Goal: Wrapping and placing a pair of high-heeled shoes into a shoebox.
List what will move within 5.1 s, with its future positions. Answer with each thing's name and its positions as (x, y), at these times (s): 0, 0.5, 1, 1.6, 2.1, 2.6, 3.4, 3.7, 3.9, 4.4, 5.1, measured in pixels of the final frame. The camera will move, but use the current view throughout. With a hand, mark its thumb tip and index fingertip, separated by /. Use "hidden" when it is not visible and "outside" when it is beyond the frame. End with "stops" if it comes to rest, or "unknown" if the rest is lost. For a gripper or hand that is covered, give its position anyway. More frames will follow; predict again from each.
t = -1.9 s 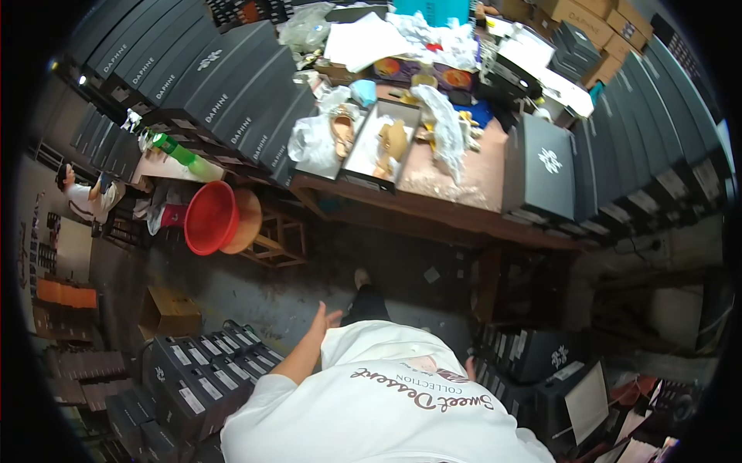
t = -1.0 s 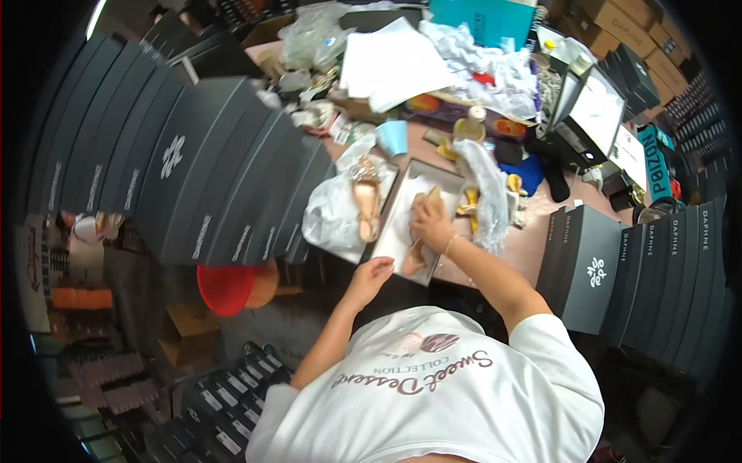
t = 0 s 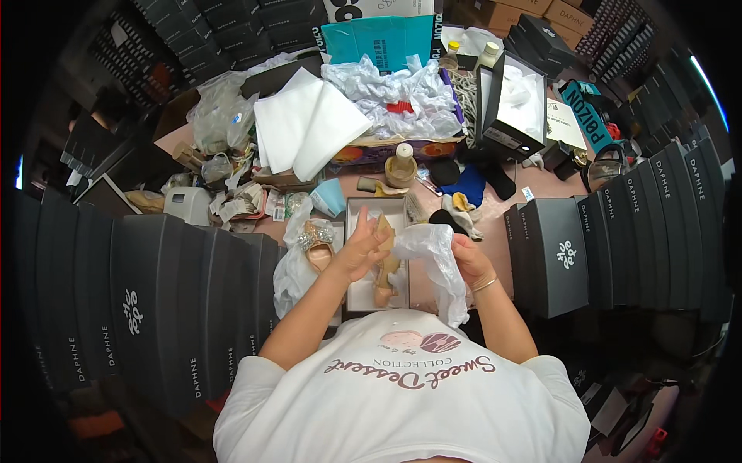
gold rhinestone high-heeled shoe: (386, 257) (386, 257) (386, 257) (386, 257) (380, 241) (389, 218) stops
white tissue paper strip: (438, 257) (390, 268) (372, 276) (373, 302) (360, 279) (350, 248) (338, 246) (339, 243) (352, 232) (354, 208) (342, 229)
white tissue paper strip: (367, 239) (367, 239) (367, 239) (367, 239) (372, 219) (403, 175) (382, 211) stops
crumpled white tissue paper: hidden hidden hidden hidden hidden hidden hidden hidden hidden (446, 203) (426, 187)
left hand: (385, 231)/(366, 211) (348, 279)/(347, 272) (315, 277)/(313, 274) (295, 300)/(289, 291) (331, 279)/(325, 273) (302, 236)/(300, 235) (358, 239)/(366, 242) (350, 237)/(360, 244) (369, 231)/(377, 239) (366, 208)/(377, 220) (339, 232)/(350, 233)
right hand: (450, 242)/(430, 240) (425, 238)/(415, 221) (439, 260)/(433, 250) (455, 281)/(451, 270) (371, 237)/(364, 226) (468, 159)/(462, 154) (377, 283)/(385, 257) (381, 290)/(384, 286) (395, 282)/(400, 281) (433, 216)/(443, 215) (424, 183)/(431, 167)

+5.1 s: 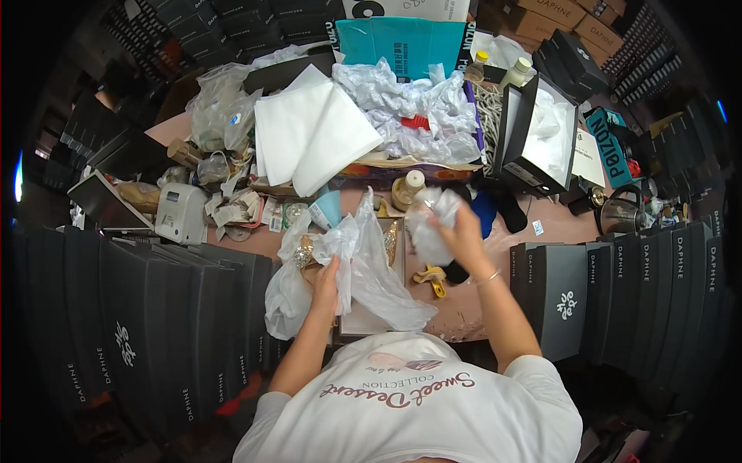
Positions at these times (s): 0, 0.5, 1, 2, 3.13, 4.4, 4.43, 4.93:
white tissue paper strip: (339, 249) (335, 253) (346, 246) (402, 270) (399, 273) (384, 281) (382, 283) (386, 292)
white tissue paper strip: (380, 270) (380, 270) (380, 250) hidden hidden hidden hidden hidden
crumpled white tissue paper: (432, 223) (450, 123) (445, 242) hidden hidden hidden hidden hidden
left hand: (335, 256)/(347, 255) (348, 266)/(350, 257) (359, 273)/(348, 261) (382, 274)/(387, 259) (373, 260)/(382, 259) (380, 303)/(387, 279) stops
right hand: (432, 219)/(441, 202) (430, 167)/(441, 137) (444, 238)/(438, 224) (423, 265)/(415, 253) (423, 265)/(418, 256) (411, 296)/(411, 276) (409, 296)/(407, 276) (399, 312)/(393, 285)

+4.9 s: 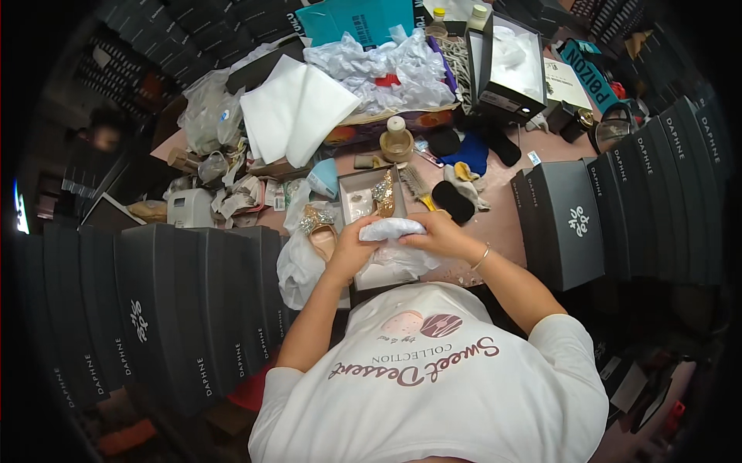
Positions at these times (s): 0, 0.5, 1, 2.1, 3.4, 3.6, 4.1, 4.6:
white tissue paper strip: (392, 231) (391, 253) (384, 258) (401, 240) (394, 257) (394, 261) (386, 234) (375, 110)
left hand: (390, 245)/(392, 223) (371, 247)/(382, 236) (377, 258)/(378, 247) (399, 267)/(379, 225) (410, 274)/(408, 249) (412, 279)/(407, 249) (396, 238)/(392, 217) (385, 116)/(375, 103)
right hand: (407, 248)/(398, 224) (412, 274)/(401, 245) (408, 268)/(400, 228) (409, 252)/(412, 240) (402, 262)/(398, 252) (402, 272)/(402, 259) (405, 233)/(400, 227) (442, 203)/(438, 194)

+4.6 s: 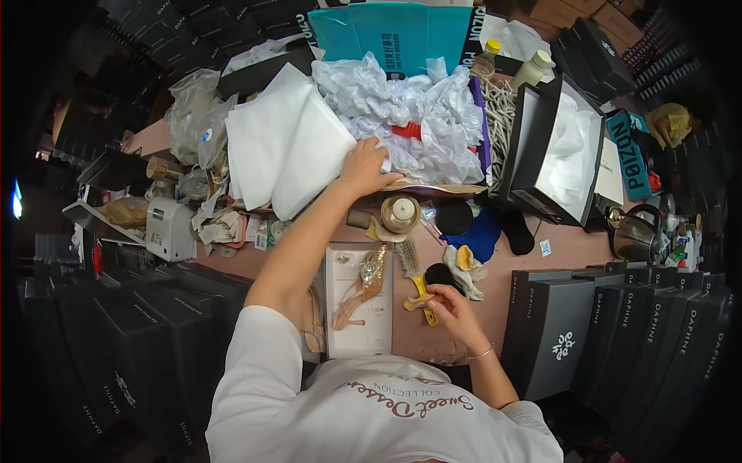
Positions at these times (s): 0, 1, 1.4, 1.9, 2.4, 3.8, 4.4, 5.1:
long white tissue paper sheet: hidden (329, 68) (280, 158) (331, 292) (350, 313) (356, 340) (377, 358) (373, 353)
left hand: (392, 173)/(385, 152) (386, 199)/(379, 183) (289, 183)/(274, 157) (306, 287)/(304, 271) (321, 296)/(319, 280) (295, 316)/(278, 292) (332, 346)/(334, 339) (341, 340)/(344, 331)
right hand: (431, 301)/(429, 288) (347, 64)/(346, 59) (312, 147)/(304, 133) (372, 329)/(373, 307) (401, 338)/(398, 318) (414, 350)/(423, 341) (457, 359)/(463, 354) (425, 345)/(424, 331)

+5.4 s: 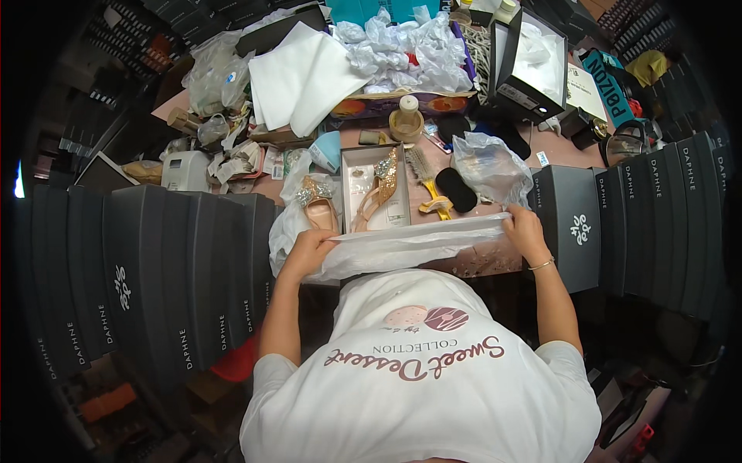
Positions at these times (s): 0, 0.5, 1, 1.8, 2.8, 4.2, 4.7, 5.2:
gold rhinestone high-heeled shoe: (320, 210) (320, 210) (320, 210) (320, 210) (313, 228) (357, 278) (391, 276) (401, 270)
long white tissue paper sheet: (415, 244) (381, 254) (381, 211) (369, 216) (408, 183) (318, 199) (400, 232) (400, 233)
wrinkled white tissue paper: (297, 175) (297, 175) (297, 175) (297, 175) (297, 175) (293, 175) (372, 170) (372, 170)
left hand: (335, 244)/(338, 239) (353, 236)/(348, 233) (373, 213)/(360, 189) (318, 187)/(316, 181) (313, 244)/(319, 238) (339, 243)/(383, 245) (371, 236)/(392, 230) (394, 216)/(404, 213)
right hand: (509, 217)/(509, 213) (404, 239)/(400, 222) (408, 202)/(417, 204) (469, 257)/(472, 258) (421, 187)/(420, 178) (364, 224)/(344, 210) (430, 256)/(422, 246) (438, 256)/(428, 245)

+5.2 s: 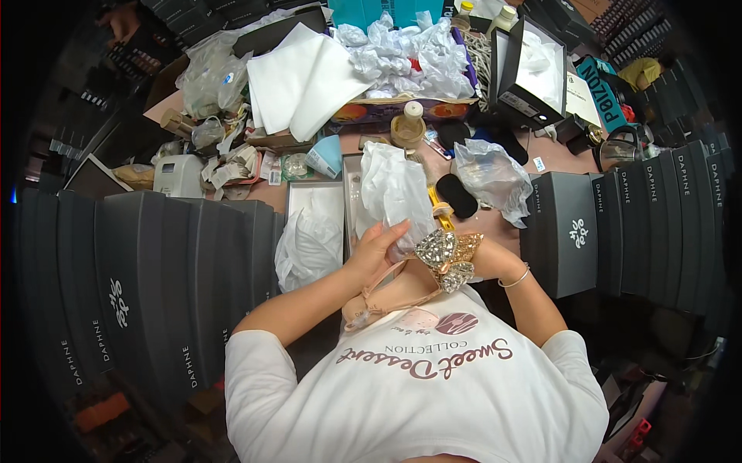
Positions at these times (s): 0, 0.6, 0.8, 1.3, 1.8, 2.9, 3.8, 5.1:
gold rhinestone high-heeled shoe: (414, 279) (396, 269) (394, 268) (393, 272) (380, 285) (368, 266) (400, 260) (490, 246)
long white tissue paper sheet: (406, 241) (361, 217) (343, 224) (351, 221) (395, 265) (407, 225) (394, 233) (474, 222)
left hand: (400, 224)/(408, 221) (387, 259)/(392, 230) (388, 259)/(393, 240) (389, 257)/(393, 240) (377, 252)/(388, 234) (362, 252)/(355, 219) (378, 221)/(361, 182) (471, 172)/(480, 131)
right hand: (444, 263)/(434, 252) (437, 225)/(431, 219) (433, 224)/(421, 219) (392, 219)/(378, 202) (421, 272)/(409, 259) (440, 214)/(446, 213) (406, 250)/(400, 229) (513, 164)/(514, 150)

